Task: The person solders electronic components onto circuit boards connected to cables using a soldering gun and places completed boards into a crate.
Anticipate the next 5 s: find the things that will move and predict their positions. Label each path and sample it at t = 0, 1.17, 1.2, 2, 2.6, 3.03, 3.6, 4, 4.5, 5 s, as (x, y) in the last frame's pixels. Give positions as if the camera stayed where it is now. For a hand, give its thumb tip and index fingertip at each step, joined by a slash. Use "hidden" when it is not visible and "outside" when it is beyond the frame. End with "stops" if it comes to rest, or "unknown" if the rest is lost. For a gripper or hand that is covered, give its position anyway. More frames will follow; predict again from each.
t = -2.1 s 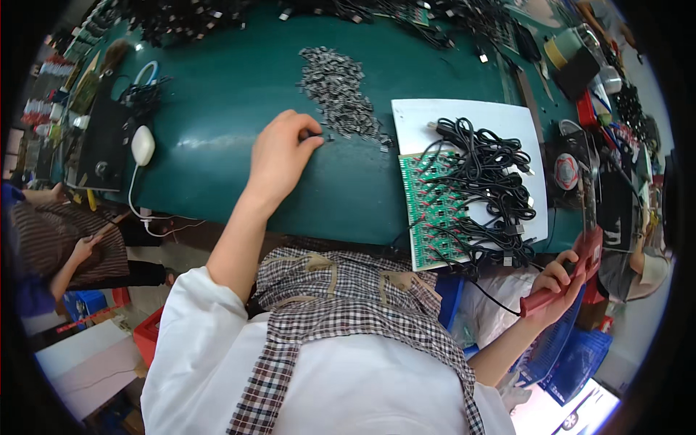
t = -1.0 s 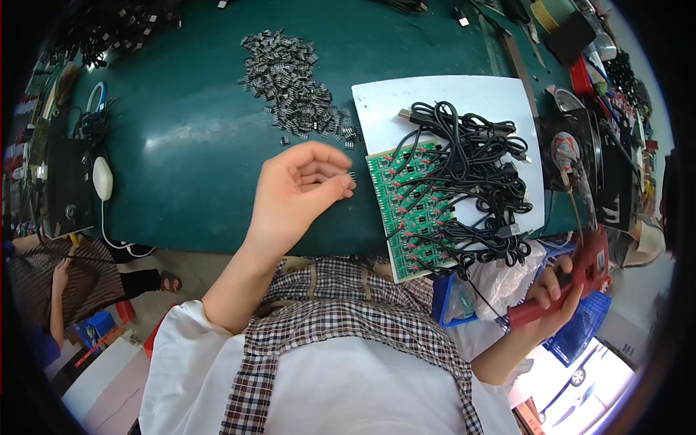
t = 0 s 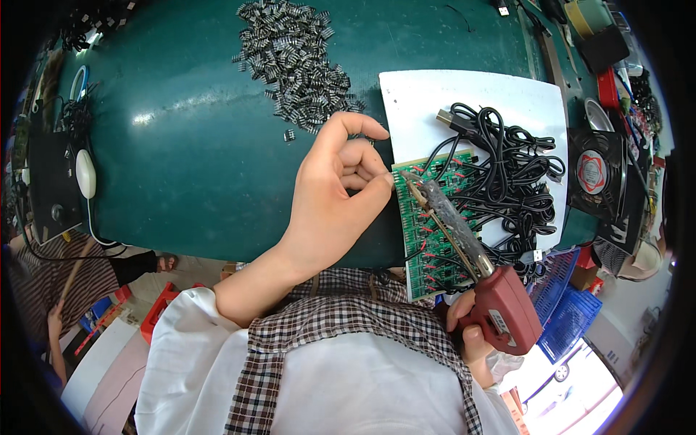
red soldering gun: (492, 285) (493, 294) (495, 294) (483, 283) (551, 310) (572, 351) (559, 336) (546, 322) (523, 300) (492, 292)
small black pin connector: hidden hidden hidden hidden hidden hidden hidden (317, 128) (378, 214) (395, 194)
left hand: (388, 179)/(379, 136) (385, 178)/(379, 135) (384, 178)/(376, 134) (382, 177)/(367, 128) (392, 278)/(384, 264) (505, 301)/(529, 239) (304, 124)/(295, 122) (312, 132)/(308, 126) (370, 212)/(372, 199) (388, 191)/(383, 166)
right hand: (464, 334)/(478, 277) (466, 343)/(464, 295) (466, 343)/(465, 294) (462, 329)/(460, 294) (519, 341)/(538, 300) (556, 361)/(565, 337) (540, 302)/(544, 274) (540, 273)/(538, 248) (495, 348)/(496, 291) (471, 346)/(470, 290)

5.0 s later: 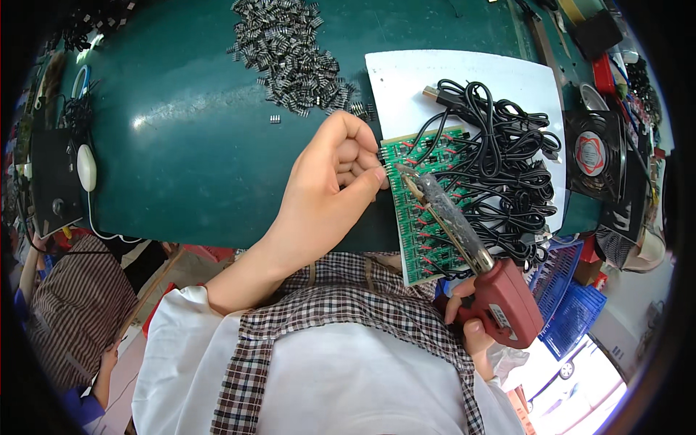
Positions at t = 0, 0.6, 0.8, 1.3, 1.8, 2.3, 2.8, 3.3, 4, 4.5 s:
red soldering gun: (493, 276) (487, 274) (488, 275) (484, 280) (488, 277) (498, 280) (508, 281) (508, 280) (503, 280) (496, 277)
small black pin connector: (275, 119) (275, 119) (275, 119) (275, 119) (275, 119) (271, 125) (274, 135) (296, 145) (384, 191) (390, 188)
left hand: (380, 171)/(373, 145) (382, 170)/(376, 143) (382, 169)/(376, 142) (382, 170)/(376, 143) (279, 131)/(272, 112) (271, 130)/(266, 115) (264, 138)/(261, 122) (291, 151)/(288, 136) (375, 189)/(375, 153) (380, 189)/(381, 154)
right hand: (472, 333)/(470, 276) (462, 323)/(469, 267) (467, 325)/(470, 271) (458, 327)/(463, 275) (463, 327)/(471, 271) (469, 328)/(479, 269) (483, 330)/(490, 272) (482, 330)/(481, 276) (479, 330)/(484, 272) (471, 333)/(470, 277)

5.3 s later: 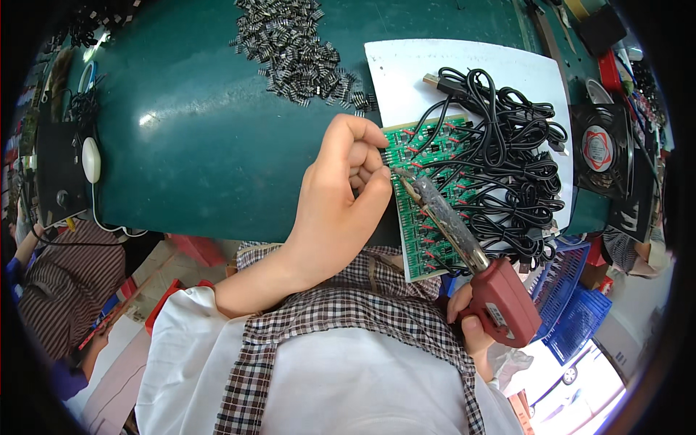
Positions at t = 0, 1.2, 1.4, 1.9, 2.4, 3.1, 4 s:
red soldering gun: (489, 276) (490, 277) (492, 281) (494, 278) (508, 275) hidden hidden
left hand: (381, 172)/(377, 145) (382, 172)/(379, 143) (379, 171)/(377, 140) (321, 118)/(316, 104) (334, 116)/(326, 96) (316, 124)/(301, 127) (323, 103)/(320, 93)
right hand: (467, 324)/(470, 266) (462, 325)/(478, 265) (463, 330)/(474, 270) (465, 326)/(475, 269) (479, 324)/(483, 274) (430, 192)/(424, 142) (313, 73)/(317, 51)

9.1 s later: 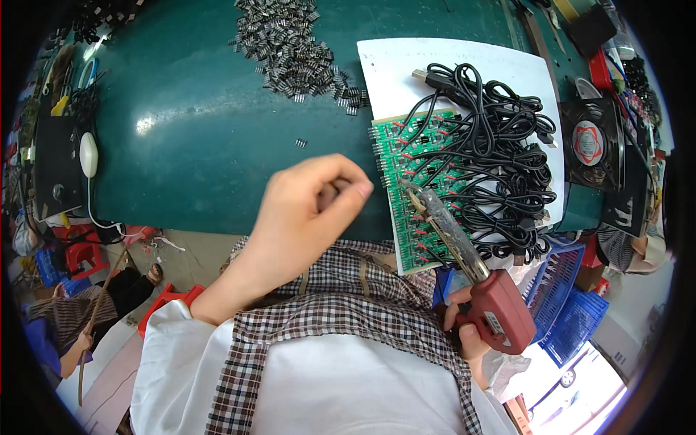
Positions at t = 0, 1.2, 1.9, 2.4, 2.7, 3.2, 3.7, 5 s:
red soldering gun: (489, 287) (484, 287) (485, 280) (483, 286) (493, 289) (487, 284) (495, 284) (584, 327)
left hand: (356, 185)/(352, 185) (373, 186)/(370, 192) (375, 187)/(372, 193) (375, 184)/(370, 195) (373, 184)/(368, 191) (373, 182)/(359, 155) (308, 154)/(307, 124) (285, 146)/(283, 139)
right hand: (459, 332)/(469, 280) (451, 331)/(463, 284) (461, 327)/(469, 273) (456, 329)/(467, 275) (466, 332)/(473, 276) (457, 332)/(462, 295) (465, 334)/(473, 283) (555, 341)/(567, 313)

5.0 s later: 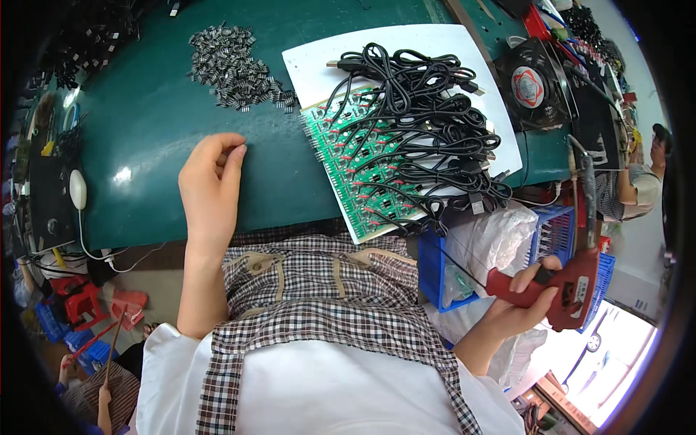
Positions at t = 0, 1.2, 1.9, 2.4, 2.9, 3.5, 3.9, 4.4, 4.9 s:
red soldering gun: (582, 266) (593, 256) (463, 231) (457, 229) (462, 229) (467, 228) stops
green circuit board panel with black cables: (387, 159) (374, 157) (363, 153) stops
small black pin connector: (311, 136) (302, 126) stops
small black pin connector: (319, 152) (307, 140) (301, 140) stops
small black pin connector: (326, 169) (312, 154) (305, 154) stops
small black pin connector: (245, 145) (246, 159) (252, 160) (239, 155) (239, 151) (235, 149) (232, 146) (253, 159) (241, 161)
left hand: (238, 154)/(236, 149) (339, 219)/(321, 230) (245, 164)/(238, 162) (233, 155)/(228, 160) (230, 155)/(232, 149) (229, 155)/(230, 145) (223, 155)/(225, 145) (244, 168)/(244, 158) (232, 170)/(235, 158)
right hand: (552, 290)/(559, 259) (574, 275)/(579, 245) (456, 285)/(454, 230) (448, 281)/(452, 225) unknown

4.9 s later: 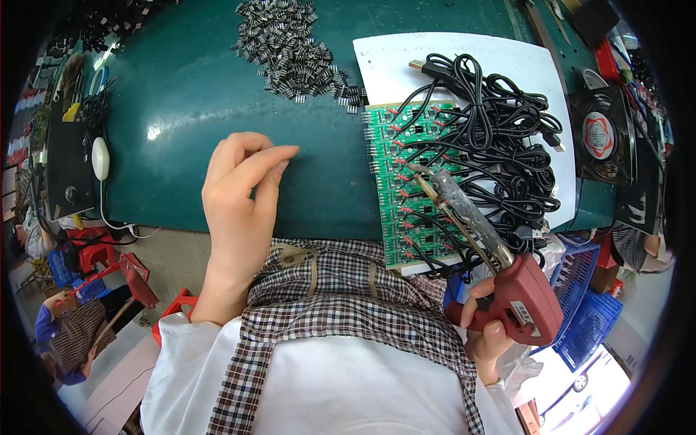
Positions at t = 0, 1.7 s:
red soldering gun: (517, 272) (499, 282)
small black pin connector: (293, 157) (378, 186)
left hand: (281, 165)/(287, 153) (372, 187)/(358, 132)
right hand: (496, 328)/(498, 265) (480, 339)/(474, 281)

